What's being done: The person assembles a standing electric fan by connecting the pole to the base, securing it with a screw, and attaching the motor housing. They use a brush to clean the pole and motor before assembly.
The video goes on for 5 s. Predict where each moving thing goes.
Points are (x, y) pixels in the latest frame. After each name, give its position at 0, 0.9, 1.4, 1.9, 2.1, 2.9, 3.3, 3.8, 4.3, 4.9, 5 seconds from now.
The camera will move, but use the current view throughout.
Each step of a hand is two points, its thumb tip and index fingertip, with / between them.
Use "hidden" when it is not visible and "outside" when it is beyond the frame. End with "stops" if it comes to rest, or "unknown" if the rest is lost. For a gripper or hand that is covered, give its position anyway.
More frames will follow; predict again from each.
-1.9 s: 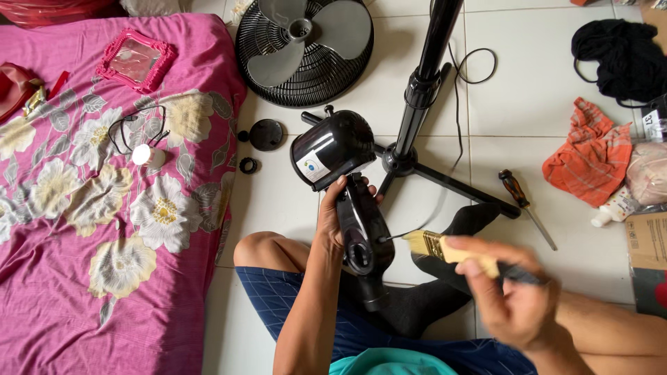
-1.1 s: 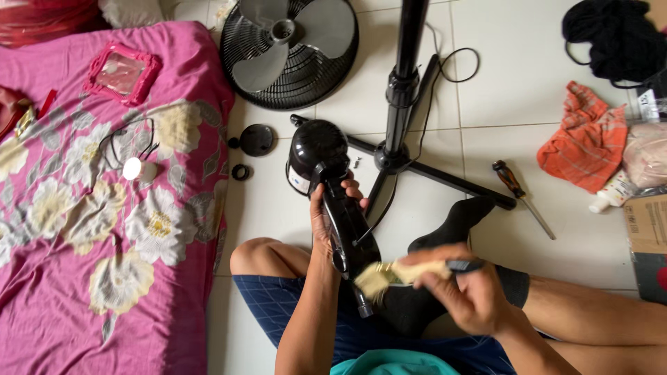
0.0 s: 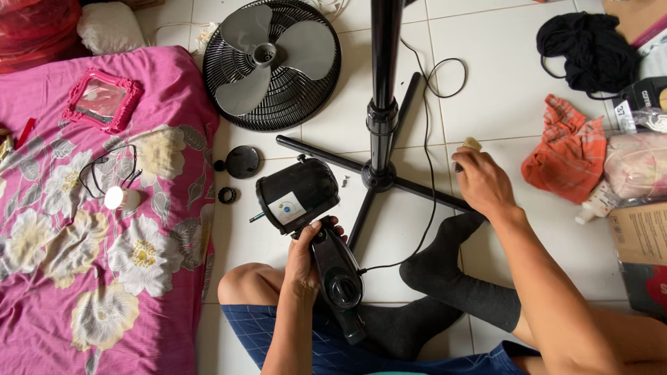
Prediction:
black fan motor housing: (308, 217) (317, 216) (316, 220) (318, 219) (322, 220) (323, 222) (328, 223) (328, 216) (326, 208) stops
wooden-handled paintbrush: (466, 153) (443, 149) stops
left hand: (319, 223)/(331, 219) (334, 238)/(302, 223) (335, 247)/(310, 229) (288, 231)/(285, 214) (302, 190)/(311, 184) (318, 241)/(301, 185) (322, 250)/(309, 189) (322, 240)/(306, 182) stops
right hand: (461, 169)/(455, 156) (311, 240)/(328, 193) (308, 242)/(322, 199) (312, 239)/(330, 201) (315, 259)/(338, 222) (328, 264)/(340, 227) (327, 266)/(345, 221) (326, 257)/(341, 224) (323, 251)/(337, 219) stops

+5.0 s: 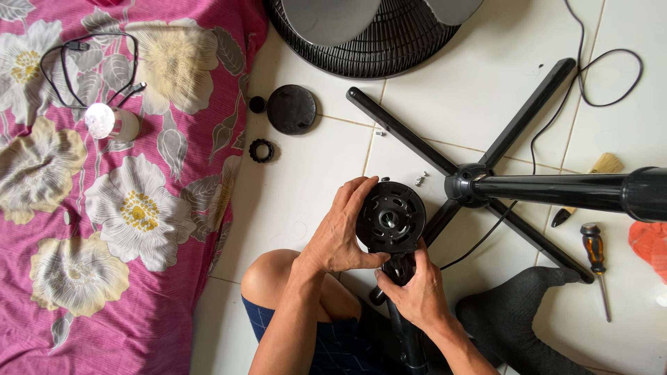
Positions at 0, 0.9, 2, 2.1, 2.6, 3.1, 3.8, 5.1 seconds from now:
black fan motor housing: (391, 223) (394, 228) (404, 230) stops
left hand: (382, 258)/(377, 177) (405, 267)/(339, 186) (412, 268)/(410, 241) (421, 272)/(413, 246) (427, 271)/(421, 261) (420, 264)/(391, 226) stops
right hand: (377, 272)/(398, 239) (383, 276)/(402, 238) (398, 275)/(419, 239) (409, 274)/(416, 245) (401, 289)/(457, 223) (404, 270)/(429, 192) (412, 269)/(423, 191) (411, 267)/(419, 189)

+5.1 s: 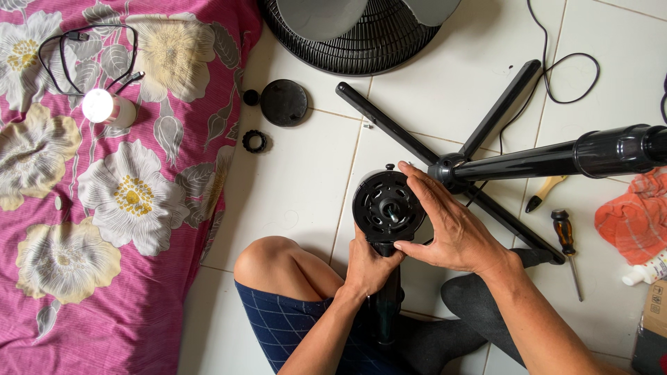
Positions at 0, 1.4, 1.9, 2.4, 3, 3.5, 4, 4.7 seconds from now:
small silver screw: hidden (406, 165) (400, 170) (392, 175) (391, 174) (387, 189) hidden hidden
left hand: (403, 246)/(377, 210) (396, 246)/(376, 222) (398, 248)/(354, 203) (399, 250)/(353, 200) (400, 250)/(346, 203) (398, 250)/(344, 205) stops
right hand: (397, 247)/(406, 170) (413, 170)/(416, 151) (384, 197)/(376, 176) (397, 179)/(416, 145) (394, 177)/(412, 148) (395, 197)/(396, 160) (390, 196)/(382, 166) (389, 198)/(377, 173)

